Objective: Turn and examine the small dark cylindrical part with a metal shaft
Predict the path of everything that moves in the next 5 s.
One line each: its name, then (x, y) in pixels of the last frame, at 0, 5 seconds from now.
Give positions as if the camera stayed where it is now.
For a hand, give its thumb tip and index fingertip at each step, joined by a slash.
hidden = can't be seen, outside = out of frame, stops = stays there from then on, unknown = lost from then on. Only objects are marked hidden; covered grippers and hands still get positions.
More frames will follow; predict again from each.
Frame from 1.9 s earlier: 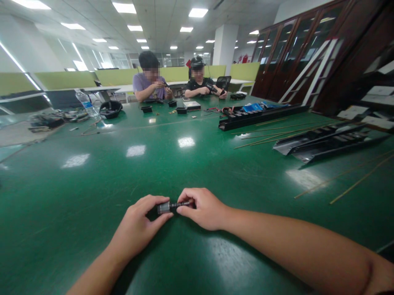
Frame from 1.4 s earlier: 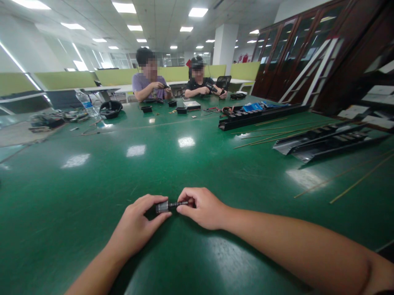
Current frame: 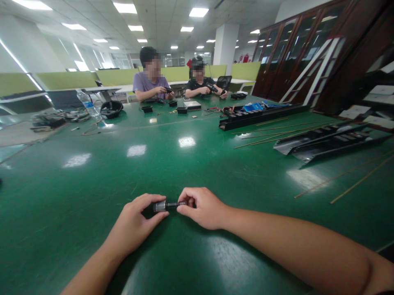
right hand: (179, 209)/(180, 208) (176, 219)/(176, 217)

